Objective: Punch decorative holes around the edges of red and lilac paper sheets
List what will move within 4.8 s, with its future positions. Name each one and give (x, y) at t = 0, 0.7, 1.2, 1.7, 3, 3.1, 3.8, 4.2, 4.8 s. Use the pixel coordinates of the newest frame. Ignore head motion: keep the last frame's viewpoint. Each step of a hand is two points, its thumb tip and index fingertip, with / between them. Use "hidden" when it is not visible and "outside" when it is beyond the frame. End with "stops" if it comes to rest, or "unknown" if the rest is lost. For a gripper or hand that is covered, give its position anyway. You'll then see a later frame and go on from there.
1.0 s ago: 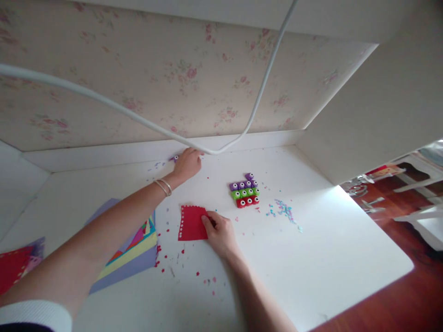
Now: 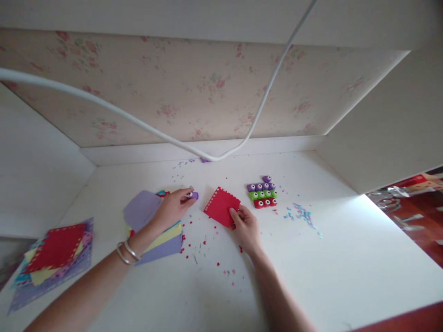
red paper sheet: (222, 207) (220, 208) (217, 210) (217, 212) (217, 212) (217, 213) (217, 212) (218, 212) (221, 216)
purple craft punch: (193, 196) (198, 214) (200, 214) (201, 212) (201, 212) (201, 212) (194, 219) (191, 216) (257, 176)
left hand: (194, 199)/(195, 192) (200, 218)/(200, 210) (201, 217)/(203, 208) (202, 216)/(203, 209) (202, 208)/(201, 213) (202, 208)/(201, 214) (194, 213)/(195, 218) (196, 216)/(196, 215) (257, 178)/(260, 178)
right hand: (232, 209)/(229, 206) (228, 212)/(228, 210) (225, 215)/(225, 213) (222, 219)/(224, 212) (223, 218)/(224, 212) (223, 218)/(224, 212) (226, 217)/(225, 210) stops

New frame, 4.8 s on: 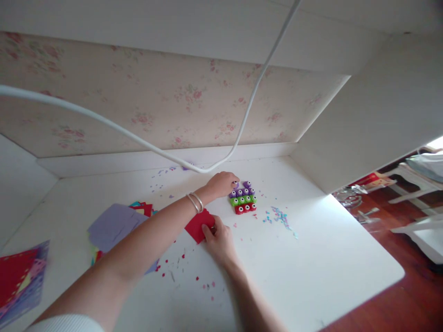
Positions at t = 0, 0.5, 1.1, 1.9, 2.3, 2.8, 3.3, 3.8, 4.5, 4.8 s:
red paper sheet: (201, 226) (204, 226) (202, 214) (206, 211) (203, 213) (202, 214) (201, 215) stops
purple craft punch: (185, 168) (185, 168) (185, 168) (179, 213) (183, 217) stops
left hand: (236, 185)/(239, 185) (241, 183)/(245, 182) (184, 170)/(189, 169) (178, 216)/(180, 209) (183, 221)/(184, 212) (183, 222)/(185, 213) (184, 221)/(186, 212) (185, 222)/(186, 212) (185, 213)/(188, 214) (186, 213)/(185, 217)
right hand: (207, 226)/(206, 220) (208, 225)/(205, 220) (209, 219)/(209, 216) (210, 218)/(213, 213) (207, 220)/(211, 214) (207, 222)/(210, 215) stops

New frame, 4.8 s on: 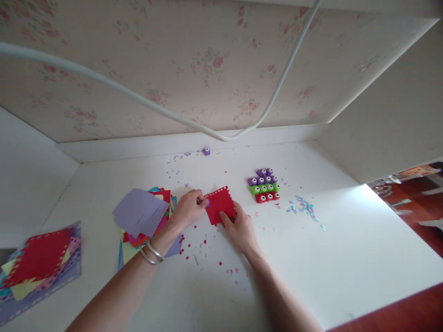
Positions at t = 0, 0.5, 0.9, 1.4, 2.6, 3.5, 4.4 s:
purple craft punch: (206, 203) (205, 203) (192, 205) (224, 176) (260, 170) stops
purple craft punch: (206, 151) (206, 151) (206, 151) (206, 151) (206, 151) hidden (198, 202)
left hand: (205, 200)/(205, 204) (205, 202)/(204, 205) (194, 204)/(194, 202) (226, 178)/(229, 174) (269, 165)/(267, 170) (222, 154)/(225, 150) (200, 207)/(202, 198)

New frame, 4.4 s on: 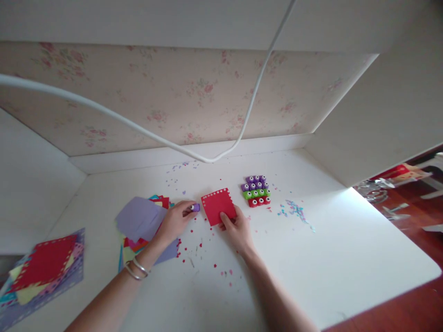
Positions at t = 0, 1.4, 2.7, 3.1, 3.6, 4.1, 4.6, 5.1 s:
purple craft punch: (195, 208) (201, 211) stops

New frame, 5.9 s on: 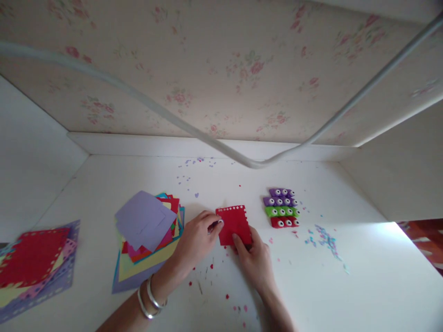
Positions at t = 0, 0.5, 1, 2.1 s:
red paper sheet: (234, 225) (234, 225) (234, 225) (228, 255)
purple craft punch: (219, 224) (220, 223) (213, 223) (242, 199)
left hand: (220, 222)/(224, 221) (222, 224)/(220, 224) (220, 226)/(218, 226) (246, 208)/(252, 201)
right hand: (237, 234)/(237, 230) (237, 236)/(237, 230) (240, 238)/(239, 231) (261, 270)/(254, 257)

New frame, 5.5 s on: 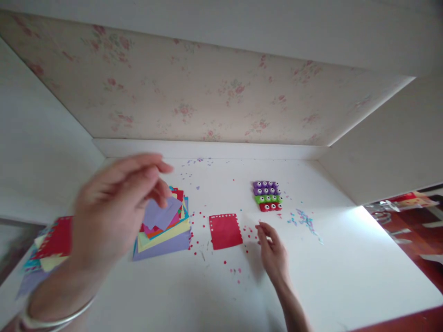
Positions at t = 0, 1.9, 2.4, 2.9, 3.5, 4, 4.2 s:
purple craft punch: (276, 184) (242, 170) (220, 161) (218, 157) stops
purple craft punch: (270, 184) (237, 171) (216, 161) (213, 157) stops
purple craft punch: (264, 184) (231, 171) (211, 161) (208, 157) stops
purple craft punch: (258, 184) (227, 172) (207, 162) (203, 158) stops
bunch of purple and green craft punches: (267, 195) (235, 180) (214, 170) (210, 166) stops
red craft punch: (265, 207) (265, 207) (265, 207) (265, 207) (265, 207) (230, 206) (228, 199)
red craft punch: (273, 207) (239, 199) (219, 192) (219, 192) (219, 192) (219, 191) (215, 189)
red craft punch: (279, 207) (241, 192) (220, 180) (217, 177) stops
left hand: (158, 192)/(166, 187) (225, 172)/(227, 169) (203, 161)/(208, 159) unknown
right hand: (261, 230)/(259, 224) (248, 170)/(242, 169) (226, 159)/(221, 160) (225, 155)/(223, 155) (221, 173)/(220, 171) (229, 205)/(225, 200) (228, 199)/(223, 196)

